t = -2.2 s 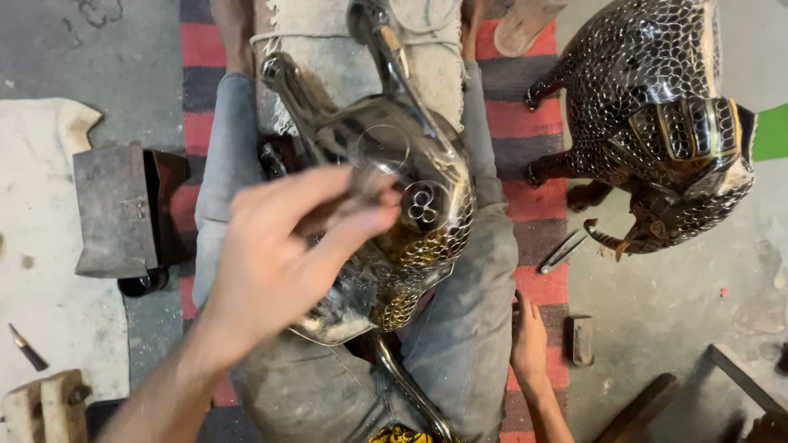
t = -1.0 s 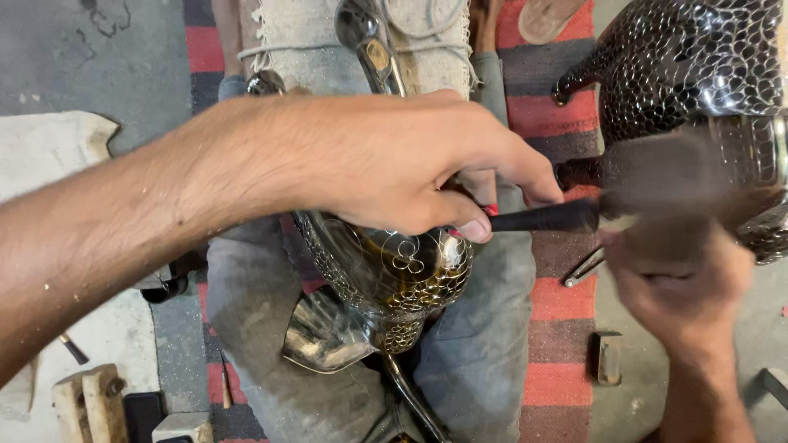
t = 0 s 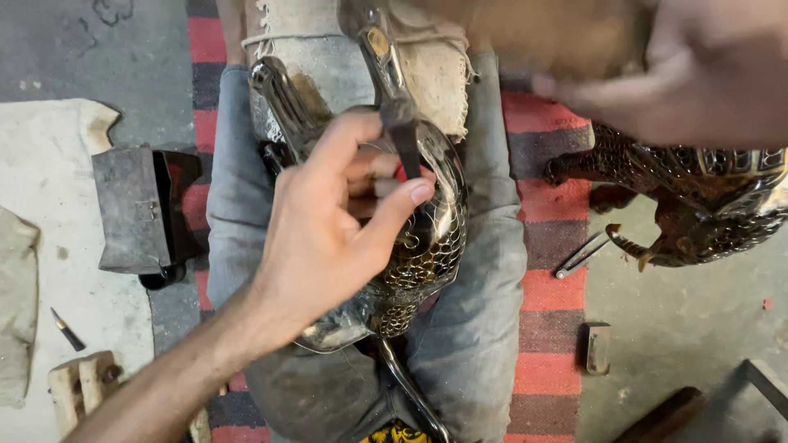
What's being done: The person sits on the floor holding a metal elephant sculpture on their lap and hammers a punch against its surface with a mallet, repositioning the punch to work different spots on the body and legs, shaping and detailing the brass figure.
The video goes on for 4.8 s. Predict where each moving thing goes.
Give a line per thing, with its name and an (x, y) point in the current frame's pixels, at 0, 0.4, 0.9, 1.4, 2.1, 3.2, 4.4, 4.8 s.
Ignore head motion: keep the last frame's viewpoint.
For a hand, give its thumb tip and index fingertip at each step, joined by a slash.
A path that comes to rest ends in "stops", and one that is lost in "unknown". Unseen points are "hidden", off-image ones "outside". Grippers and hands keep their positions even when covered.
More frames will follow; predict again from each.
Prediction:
dark metal punch: (405, 141) (438, 134) (493, 147) (521, 211) (483, 158) (378, 180) (520, 212) (510, 214)
long dark wooden mallet stick: (542, 31) (513, 38) (763, 62) (610, 188) (783, 32) (320, 66) (613, 174) (728, 174)
left hand: (415, 189)/(402, 137) (443, 184)/(433, 113) (469, 189)/(491, 113) (474, 220)/(531, 185) (454, 196)/(481, 130) (412, 209)/(383, 176) (475, 226)/(529, 186) (468, 229)/(522, 194)
right hand: (538, 111)/(520, 42) (562, 119)/(577, 14) (633, 160)/(653, 147) (598, 224)/(618, 228) (633, 122)/(669, 137) (496, 114)/(462, 55) (604, 222)/(639, 213) (601, 228)/(638, 227)

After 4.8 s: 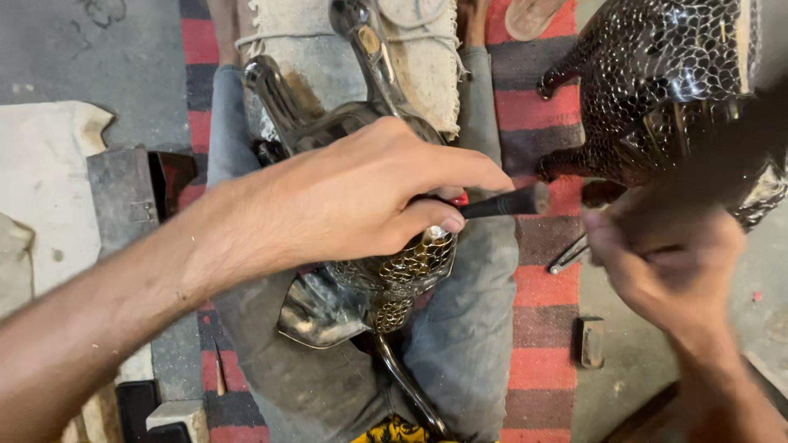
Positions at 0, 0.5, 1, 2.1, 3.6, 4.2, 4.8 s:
dark metal punch: (499, 206) (438, 188) (373, 199) (506, 205) (421, 201) (458, 211) (499, 220)
long dark wooden mallet stick: (708, 166) (460, 109) (293, 86) (619, 163) (565, 111) (394, 135) (717, 238)
left hand: (458, 221)/(510, 186) (431, 215)/(432, 156) (402, 220)/(380, 193) (452, 215)/(509, 183) (421, 231)/(412, 186) (413, 222)/(403, 188) (461, 243)/(502, 193)
right hand: (589, 220)/(624, 218) (589, 152)/(605, 100) (564, 151)/(521, 79) (587, 228)/(615, 218) (589, 169)/(588, 120) (578, 184)/(587, 128) (643, 240)/(657, 237)

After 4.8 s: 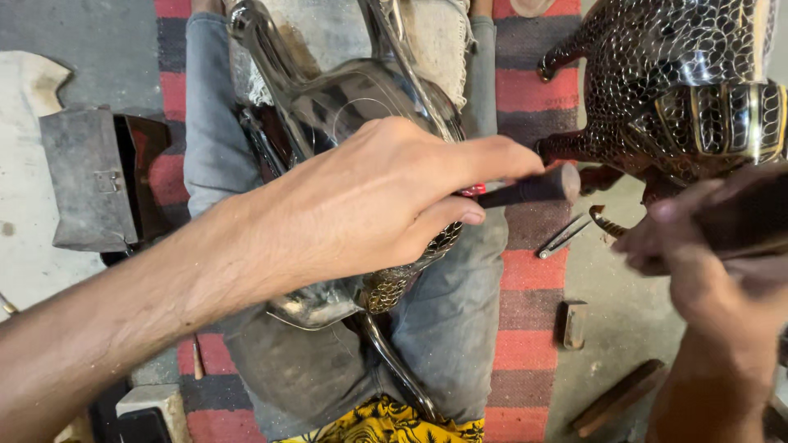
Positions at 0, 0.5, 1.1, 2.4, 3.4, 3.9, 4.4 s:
dark metal punch: (523, 193) (526, 261) (525, 264) (448, 177) (388, 177) (454, 176) (520, 227)
long dark wooden mallet stick: (733, 221) (682, 311) (684, 318) (523, 82) (630, 51) (501, 95) (710, 216)
left hand: (480, 217)/(530, 162) (459, 241)/(560, 246) (451, 223)/(530, 244) (427, 212)/(431, 152) (405, 202)/(383, 156) (430, 209)/(432, 169) (468, 234)/(552, 203)
right hand: (654, 222)/(671, 219) (568, 266)/(588, 276) (575, 274)/(588, 286) (634, 155)/(643, 124) (546, 113)/(512, 68) (692, 154)/(678, 103) (589, 233)/(615, 230)

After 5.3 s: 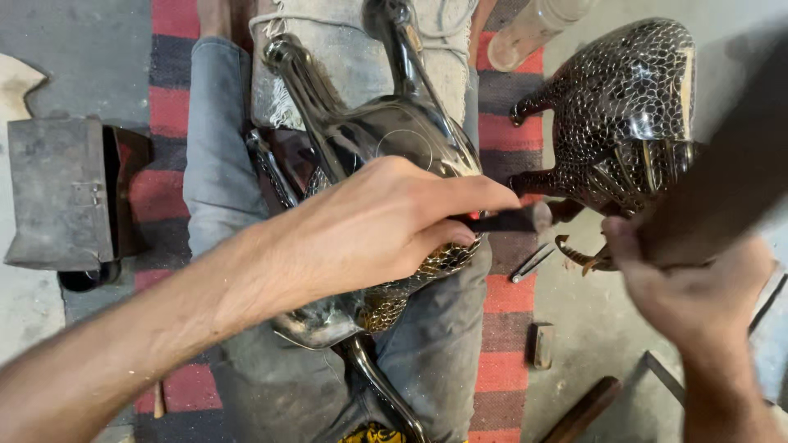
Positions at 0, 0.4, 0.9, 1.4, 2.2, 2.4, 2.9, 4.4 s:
dark metal punch: (505, 221) (446, 220) (490, 240) (535, 260) (427, 179) (429, 190) (457, 190) (546, 290)
long dark wooden mallet stick: (726, 166) (479, 161) (439, 130) (697, 258) (693, 242) (745, 124) (621, 93) (673, 352)
left hand: (482, 238)/(529, 194) (438, 235)/(439, 203) (427, 215)/(409, 185) (475, 251)/(545, 242) (440, 211)/(440, 149) (434, 222)/(426, 174) (445, 224)/(444, 176) (495, 241)/(561, 266)
right hand: (620, 236)/(646, 231) (619, 200)/(618, 164) (624, 201)/(602, 147) (593, 264)/(605, 270) (614, 280)/(643, 257) (655, 216)/(653, 201) (680, 199)/(667, 162) (593, 301)/(631, 311)

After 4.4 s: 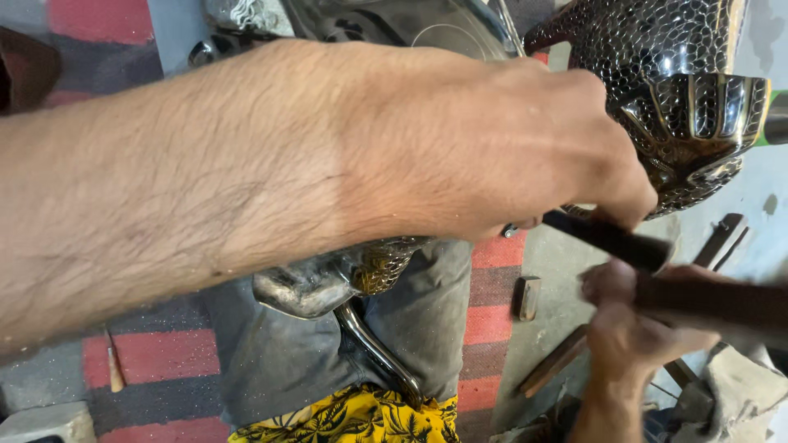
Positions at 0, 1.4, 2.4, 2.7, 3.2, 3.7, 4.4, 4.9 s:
dark metal punch: (603, 239) (448, 157) (596, 251) (587, 266) (561, 289) (570, 279) (569, 228) (531, 184)
long dark wooden mallet stick: (714, 305) (542, 63) (702, 302) (704, 283) (695, 363) (698, 316) (780, 275) outside
left hand: (540, 179)/(624, 210) (462, 173)/(444, 138) (533, 163)/(656, 202) (523, 182)/(614, 209) (512, 198)/(603, 217) (494, 213)/(578, 232) (502, 200)/(589, 196) (484, 206)/(537, 157)
right hand: (623, 252)/(667, 262) (719, 132)/(740, 104) (614, 247)/(640, 257) (597, 254)/(621, 264) (607, 272)/(641, 286) (602, 269)/(614, 288) (764, 245)/(726, 264) (698, 205)/(707, 194)

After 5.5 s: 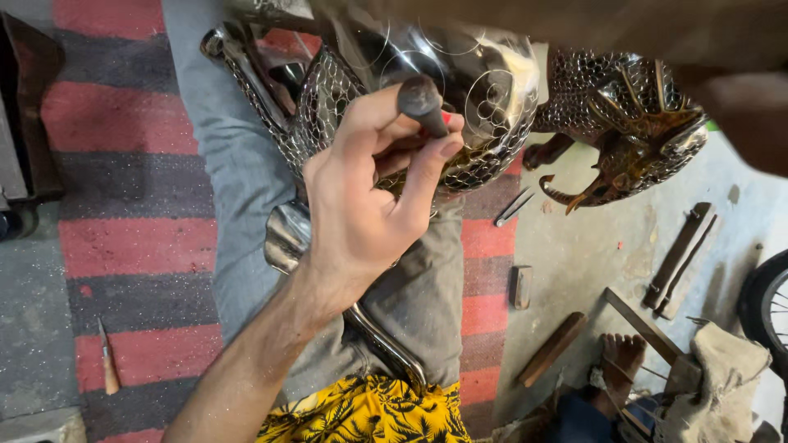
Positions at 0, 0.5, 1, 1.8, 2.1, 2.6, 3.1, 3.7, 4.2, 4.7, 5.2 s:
dark metal punch: (426, 110) (565, 126) (566, 180) (555, 215) (551, 187) (549, 130) (470, 114) (399, 139) (541, 134) (548, 154) (546, 201)
long dark wooden mallet stick: (603, 22) (697, 206) (696, 184) (656, 271) (673, 261) (735, 163) (590, 60) (492, 65) (705, 163) (704, 138) (666, 266)
left hand: (448, 136)/(423, 104) (513, 162)/(572, 87) (482, 160)/(567, 146) (496, 157)/(573, 175) (500, 152)/(605, 169) (492, 147)/(557, 107) (457, 142)/(465, 75) (428, 153)/(407, 137) (487, 166)/(546, 101) (472, 164)/(570, 126) (528, 151)/(621, 173)
right hand: (670, 105)/(664, 93) (627, 218)/(644, 206) (641, 224)/(709, 223) (576, 224)/(611, 233) (587, 216)/(615, 222) (656, 176)/(664, 187) (676, 73)/(680, 75) (665, 84)/(677, 75) (618, 198)/(632, 184) (629, 181)/(631, 198) (573, 216)/(608, 223)

